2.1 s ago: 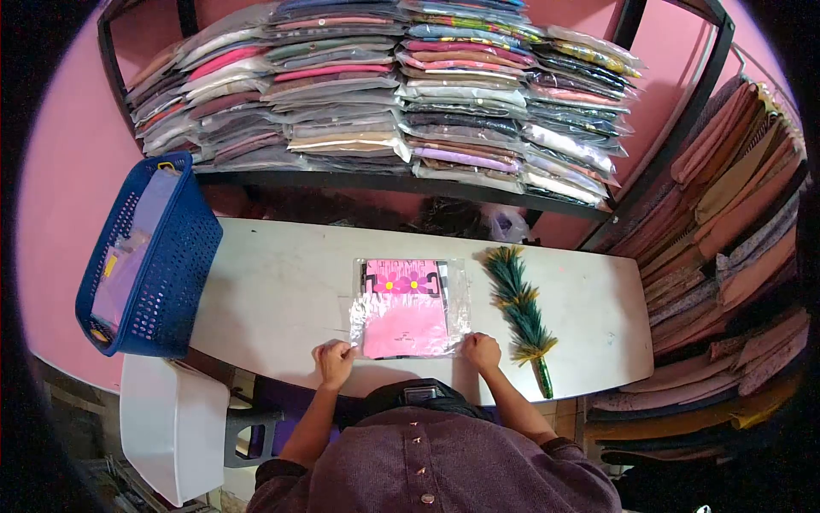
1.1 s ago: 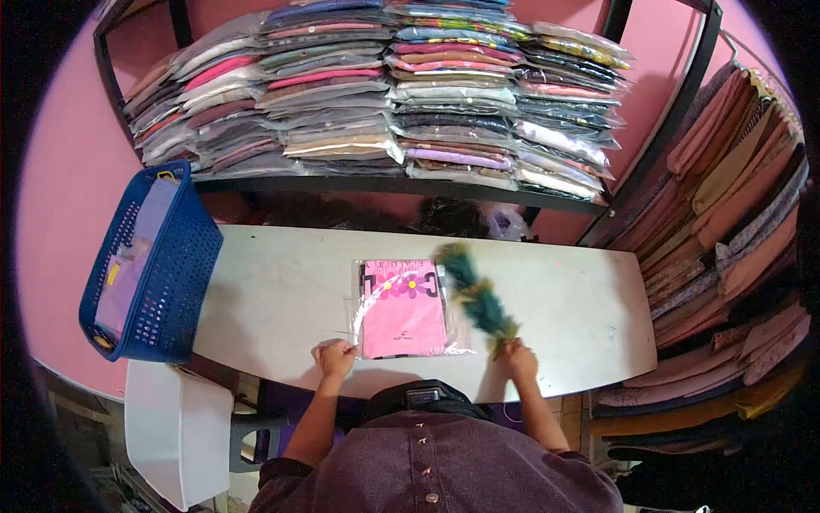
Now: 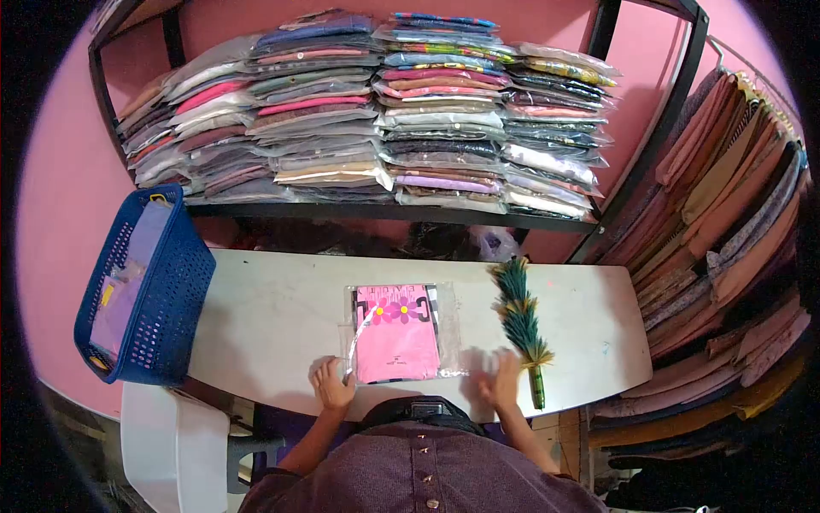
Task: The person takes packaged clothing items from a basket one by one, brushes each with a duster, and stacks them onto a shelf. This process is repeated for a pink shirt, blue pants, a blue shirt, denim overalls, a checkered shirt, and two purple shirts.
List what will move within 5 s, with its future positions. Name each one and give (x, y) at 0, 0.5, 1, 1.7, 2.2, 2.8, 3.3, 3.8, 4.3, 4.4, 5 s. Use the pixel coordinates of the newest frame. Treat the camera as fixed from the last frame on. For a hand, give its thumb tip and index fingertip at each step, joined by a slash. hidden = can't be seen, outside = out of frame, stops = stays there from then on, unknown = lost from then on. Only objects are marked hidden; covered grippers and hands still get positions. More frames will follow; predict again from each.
green feather duster: (521, 327) (521, 327) (521, 327) (471, 325) (466, 332) (460, 329) (514, 330) stops
bagged pink and checkered outfit: (398, 333) (398, 332) (414, 338) (409, 346) (408, 347) (405, 344) (412, 343) (414, 347) (399, 344) (392, 332) (333, 162)
left hand: (350, 376)/(340, 361) (351, 374)/(356, 368) (349, 304)/(349, 304) (363, 342)/(357, 331) (362, 342)/(355, 332) (362, 342)/(356, 332) (367, 340)/(360, 331) (377, 346)/(372, 341) (366, 342)/(366, 331) (357, 330)/(358, 318) (236, 154)/(236, 139)
right hand: (488, 376)/(500, 354) (456, 367)/(454, 360) (490, 287)/(491, 287) (496, 381)/(501, 376) (494, 381)/(500, 378) (496, 383)/(502, 380) (522, 382)/(532, 374) (465, 381)/(477, 367) (443, 380)/(444, 365) (432, 370)/(433, 356) (345, 246)/(346, 225)

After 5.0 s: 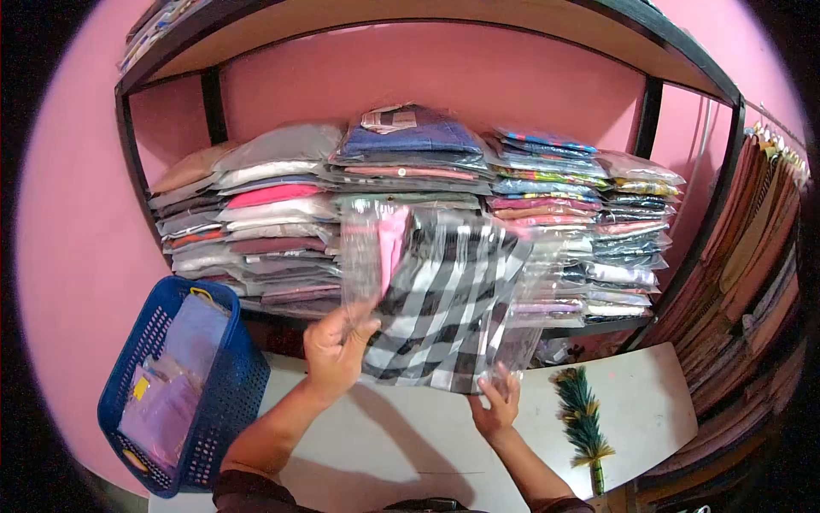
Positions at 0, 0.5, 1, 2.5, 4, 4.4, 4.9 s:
bagged pink and checkered outfit: (442, 299) (414, 115) (412, 120) (402, 122) stops
bagged purple shirt with cat print: (161, 417) (161, 417) (161, 417) (161, 417) (161, 417) (184, 415) (151, 387)
left hand: (374, 322)/(368, 299) (378, 102)/(350, 68) (352, 131)/(360, 123) unknown
right hand: (469, 391)/(481, 378) (476, 135)/(482, 122) (478, 138)/(471, 129) unknown

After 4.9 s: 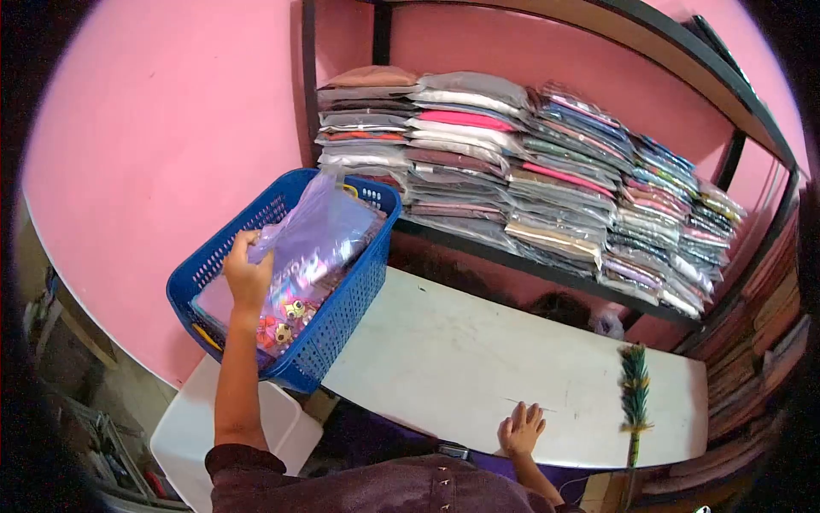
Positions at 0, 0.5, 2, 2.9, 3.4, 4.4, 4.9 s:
green feather duster: (634, 403) (634, 403) (584, 387) (635, 393) (641, 394) (581, 411) (608, 391)
bagged purple shirt with cat print: (311, 244) (496, 383) (549, 394) (568, 389) (576, 388) (560, 390) (560, 390)
left hand: (272, 250)/(262, 241) (468, 358)/(454, 345) (517, 426)/(507, 418) (563, 390)/(560, 379) (591, 415)/(589, 396) (522, 423)/(516, 424) (522, 421)/(517, 425)
right hand: (509, 422)/(525, 405) (554, 407)/(547, 387) (611, 422)/(611, 418) (635, 420)/(630, 426) (638, 420)/(631, 424) (608, 446)/(610, 442) (620, 429)/(620, 430)

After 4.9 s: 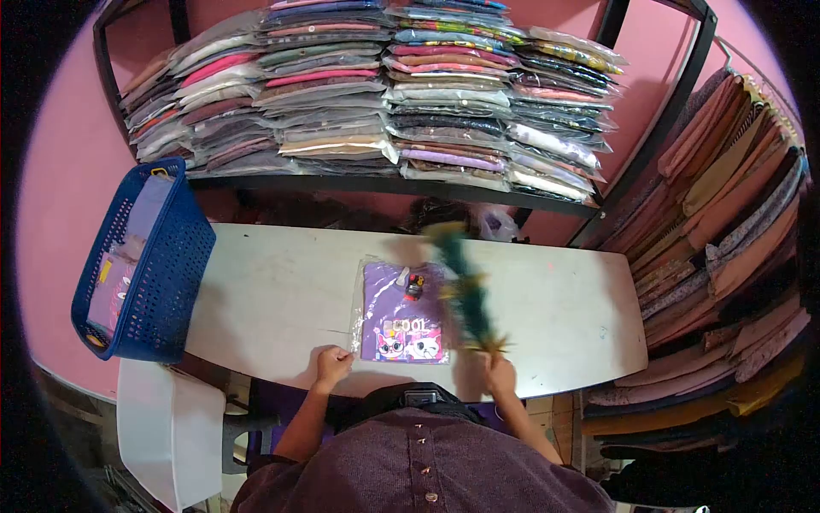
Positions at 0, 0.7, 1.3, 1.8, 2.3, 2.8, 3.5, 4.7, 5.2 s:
green feather duster: (470, 305) (449, 357) (458, 304) (510, 314) (498, 312) stops
bagged purple shirt with cat print: (402, 312) (403, 311) (403, 312) (404, 311) (403, 311) (403, 311) (367, 297) outside outside
left hand: (354, 354)/(349, 359) (351, 356)/(346, 360) (353, 355)/(347, 360) (354, 356)/(348, 360) (356, 354)/(352, 358) (372, 342)/(356, 334) (332, 307)/(340, 285) outside (252, 145)/(242, 134)
right hand: (485, 356)/(491, 355) (489, 384)/(497, 382) (476, 346)/(486, 345) (510, 362)/(512, 368) (507, 360)/(517, 364) (439, 353)/(460, 333) (403, 318)/(408, 290) outside (386, 108)/(382, 94)

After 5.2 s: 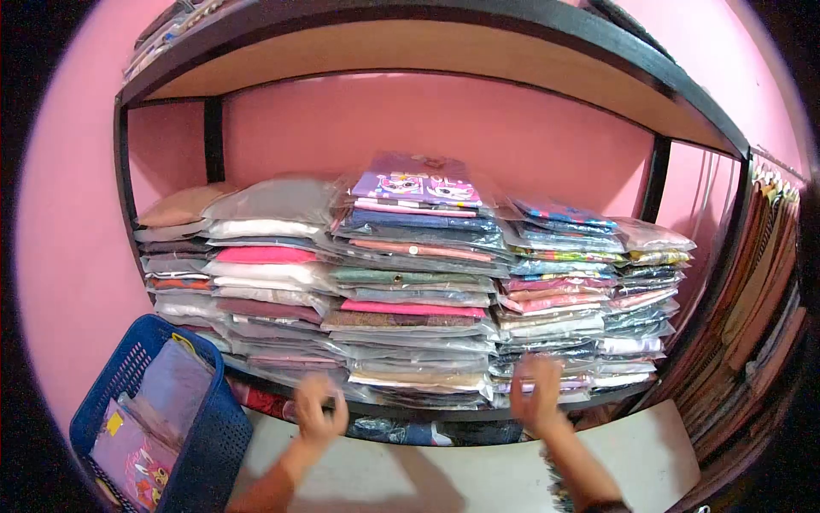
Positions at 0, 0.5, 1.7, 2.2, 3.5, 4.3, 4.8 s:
bagged purple shirt with yellow sticker: (133, 458) (133, 458) (133, 458) (147, 457) (150, 502) outside outside
left hand: (338, 395)/(326, 383) outside (136, 459)/(130, 449) (119, 456)/(96, 441) unknown
right hand: (517, 373)/(521, 364) outside outside outside outside outside/(502, 497) outside

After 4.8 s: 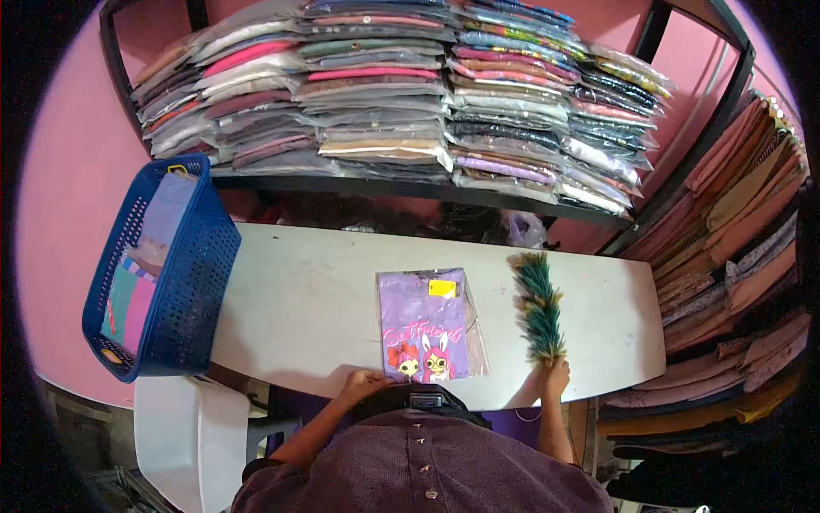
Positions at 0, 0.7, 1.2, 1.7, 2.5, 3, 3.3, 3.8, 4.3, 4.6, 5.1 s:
green feather duster: (542, 319) (486, 310) (547, 318) (548, 319) (482, 323) (478, 328) (447, 353) (544, 324) (460, 323) (524, 322) (551, 323)
bagged purple shirt with yellow sticker: (427, 324) (424, 326) (429, 325) (474, 255) (445, 308) (446, 308) (450, 306) (444, 306) (453, 322) (454, 320) (460, 280)
left hand: (389, 383)/(383, 381) (391, 378)/(385, 384) (401, 356)/(393, 358) (443, 300)/(450, 285) (404, 377)/(407, 360) (401, 370)/(408, 362) (404, 354)/(404, 355) (387, 294)/(373, 287) (403, 339)/(402, 332) (397, 336)/(382, 322) (431, 287)/(413, 278)
right hand: (546, 364)/(561, 359) (505, 361)/(509, 354) (540, 358)/(540, 358) (546, 356)/(542, 359) (513, 368)/(514, 361) (508, 376)/(508, 368) (498, 388)/(496, 376) (542, 365)/(543, 363) (501, 376)/(501, 363) (530, 364)/(532, 360) (543, 360)/(540, 363)

